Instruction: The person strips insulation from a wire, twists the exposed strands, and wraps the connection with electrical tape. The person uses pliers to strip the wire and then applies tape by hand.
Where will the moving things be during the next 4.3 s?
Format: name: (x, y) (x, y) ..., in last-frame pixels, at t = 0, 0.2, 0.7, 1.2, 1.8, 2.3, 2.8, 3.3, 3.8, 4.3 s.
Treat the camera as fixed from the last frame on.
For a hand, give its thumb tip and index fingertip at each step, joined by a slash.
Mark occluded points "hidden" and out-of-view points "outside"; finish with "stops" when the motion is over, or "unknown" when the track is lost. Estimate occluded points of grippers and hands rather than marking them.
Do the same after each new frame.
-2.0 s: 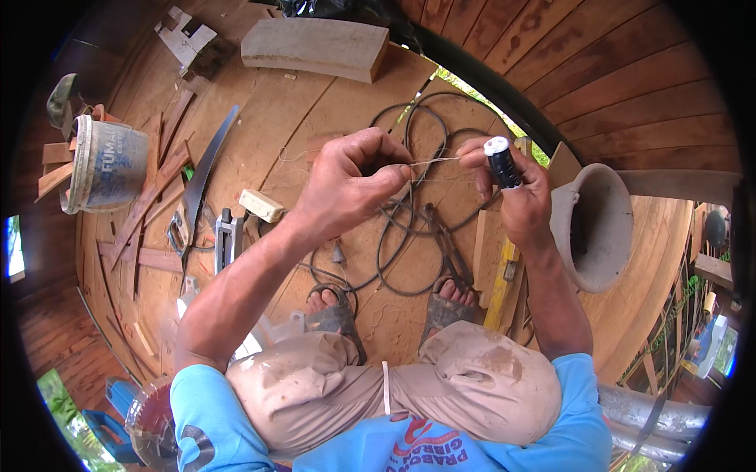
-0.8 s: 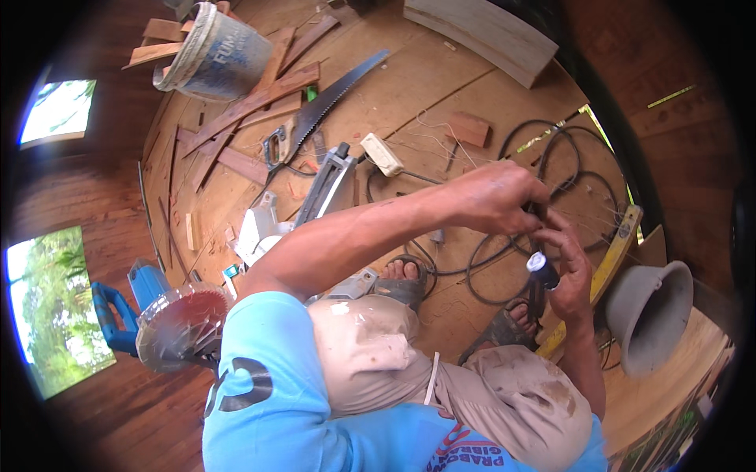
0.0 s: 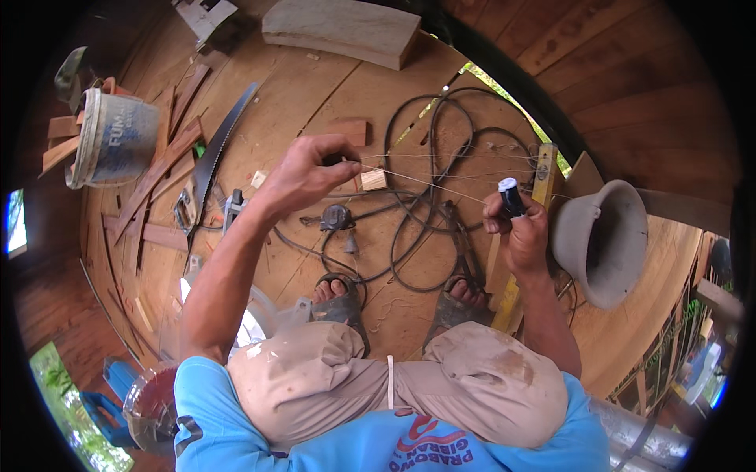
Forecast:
thin pale wire: (425, 183) (418, 172) (410, 171) (406, 171) (420, 216) (407, 195) (440, 212) (441, 223) (440, 239) (437, 227)
left hand: (357, 170)/(354, 165) (337, 154)/(336, 151) (315, 149)/(312, 147) (327, 166)/(324, 155) (348, 257)/(353, 252) (376, 228)/(374, 231) (417, 217)/(430, 213) (434, 235)/(427, 246) (435, 247)/(424, 254) (431, 240)/(422, 251)
right hand: (505, 203)/(495, 212) (519, 198)/(504, 206) (521, 196)/(501, 204) (514, 198)/(490, 197) (442, 221)/(429, 221) (424, 236)/(418, 244) (431, 260)/(416, 256) (459, 255)/(443, 261) (476, 244)/(453, 248) (491, 243)/(482, 228)

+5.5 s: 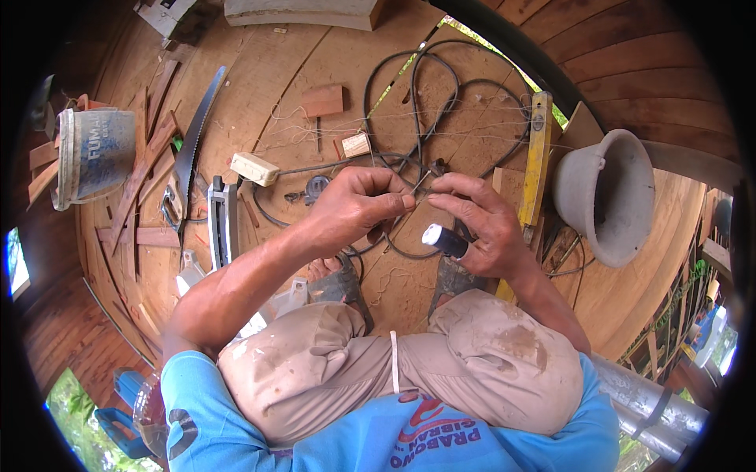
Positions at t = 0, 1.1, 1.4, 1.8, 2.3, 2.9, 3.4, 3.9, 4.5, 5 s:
thin pale wire: (419, 185) (419, 196) (421, 192) (399, 177) (409, 174) (421, 170) (412, 179) (406, 195) (400, 210) (414, 195)
rusty steel pliers: (449, 189) (449, 189) (449, 189) (453, 192) (456, 194) (458, 195) (500, 184) (462, 196) (441, 193) (449, 187)
left hand: (415, 201)/(403, 211) (412, 202)/(409, 212) (405, 198)/(402, 203) (377, 182)/(368, 186) (394, 170)/(386, 176) (408, 176)/(406, 184) (395, 179)/(398, 186) (379, 217)/(378, 219) (395, 207)/(396, 207) (413, 198)/(413, 194)
right hand: (438, 239)/(434, 201) (453, 230)/(433, 202) (450, 232)/(438, 197) (430, 215)/(423, 192) (445, 208)/(453, 181) (461, 233)/(466, 191) (468, 219)/(468, 193) (434, 226)/(433, 210) (419, 226)/(416, 212) (427, 231)/(421, 200)

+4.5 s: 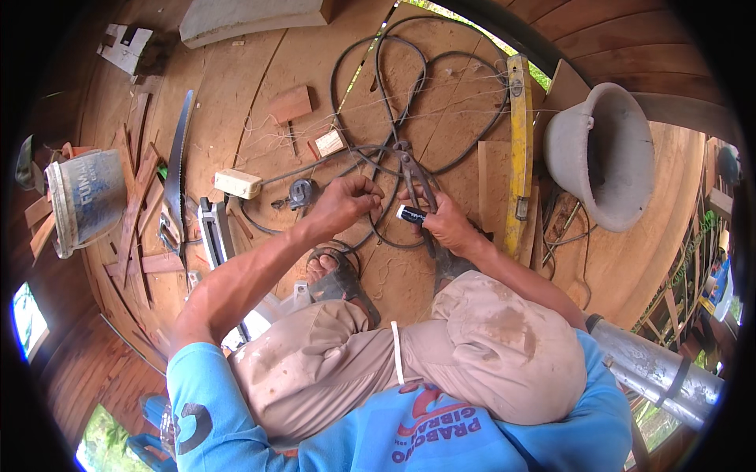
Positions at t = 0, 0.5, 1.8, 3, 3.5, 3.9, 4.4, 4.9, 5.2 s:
thin pale wire: (385, 201) (391, 185) (368, 183) (366, 192) (366, 195) (370, 203) (369, 216) (366, 228) (366, 232)
rusty steel pliers: (416, 181) (417, 176) (431, 185) (414, 213) (412, 213) (416, 217) (412, 230) (409, 233) (407, 235)
left hand: (379, 199)/(380, 198) (391, 189)/(391, 184) (360, 190)/(362, 185) (355, 197)/(359, 192) (354, 201)/(359, 198) (361, 210)/(364, 206) (360, 224)/(361, 216) (354, 235)/(356, 225) (353, 239)/(357, 230)
right hand: (405, 214)/(401, 200) (410, 221)/(401, 189) (449, 215)/(425, 189) (432, 238)/(409, 215) (439, 240)/(417, 219) (435, 244)/(423, 230) (432, 252)/(414, 233) (436, 250)/(411, 225) (436, 249)/(412, 226)

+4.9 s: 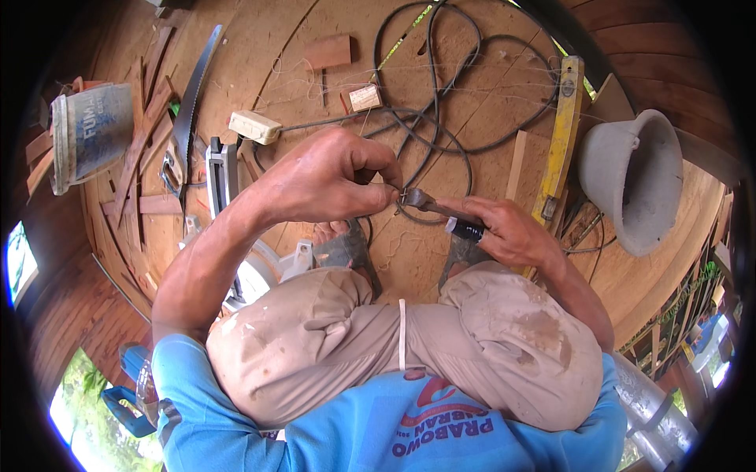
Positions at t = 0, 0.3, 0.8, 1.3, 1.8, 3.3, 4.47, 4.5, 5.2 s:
thin pale wire: (400, 195) (399, 199) (398, 199) (401, 204) (398, 208) (374, 161) (399, 228) stops
rusty steel pliers: (441, 209) (437, 211) (437, 213) (437, 219) (437, 218) (442, 229) (437, 226) stops
left hand: (386, 200)/(389, 190) (384, 204)/(388, 195) (388, 205)/(385, 200) (391, 213)/(390, 209) (390, 215)/(389, 213) (401, 227)/(401, 220) (394, 225)/(393, 227) stops
right hand: (463, 232)/(441, 200) (464, 232)/(442, 202) (461, 237)/(449, 214) (460, 240)/(445, 213) (471, 235)/(445, 206) (459, 246)/(460, 237) (474, 237)/(449, 209) (474, 238)/(450, 210) (471, 235)/(467, 219)

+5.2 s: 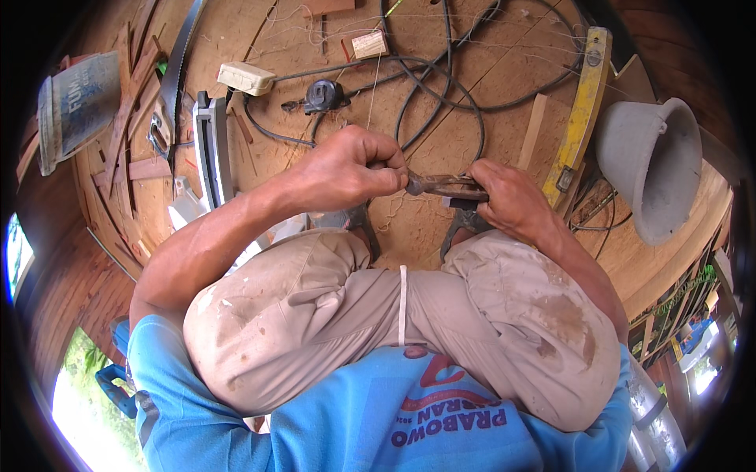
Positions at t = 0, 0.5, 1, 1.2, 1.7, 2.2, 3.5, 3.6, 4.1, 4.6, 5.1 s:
thin pale wire: (404, 189) (405, 189) (400, 169) (360, 91) (315, 89) (345, 104) (383, 108) (384, 107) (396, 107) stops
rusty steel pliers: (445, 185) (446, 187) (449, 196) (464, 146) (462, 124) (463, 174) stops
left hand: (398, 182)/(396, 186) (401, 183)/(396, 185) (392, 171)/(389, 170) (346, 95)/(347, 96) (295, 107)/(299, 108) (353, 127)/(351, 123) (380, 105)/(384, 107) (381, 103)/(386, 105) (392, 107)/(399, 104) (392, 110)/(392, 100) (387, 107)/(384, 95)
right hand: (481, 199)/(478, 182) (472, 200)/(478, 188) (461, 217)/(463, 207) (482, 182)/(475, 156) (503, 149)/(479, 119) (427, 136)/(409, 125) (401, 121)/(384, 113) (401, 115)/(389, 111) (408, 103)/(398, 110) (414, 100)/(402, 100) (423, 102)/(400, 100)

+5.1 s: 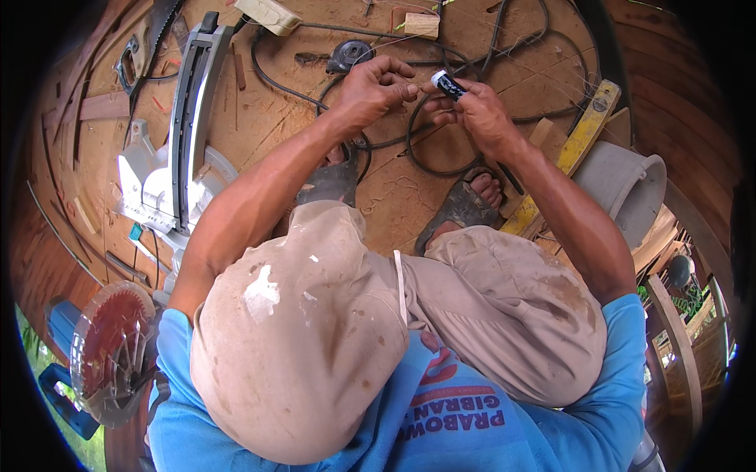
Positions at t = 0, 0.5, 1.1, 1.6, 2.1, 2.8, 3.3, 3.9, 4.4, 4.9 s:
left hand: (420, 89)/(413, 76) (413, 82)/(409, 73) (413, 82)/(410, 76) (412, 84)/(409, 78) (413, 86)/(410, 79) (417, 96)/(414, 89) (411, 86)/(406, 88) (412, 87)/(408, 88) (402, 97)/(399, 89) (398, 101)/(398, 98)
right hand: (452, 96)/(427, 86) (447, 97)/(429, 84) (443, 105)/(426, 85) (443, 115)/(420, 91) (447, 117)/(418, 97) (448, 107)/(425, 86) (458, 101)/(441, 80) (445, 112)/(418, 89) (448, 105)/(426, 84) (445, 90)/(428, 73)

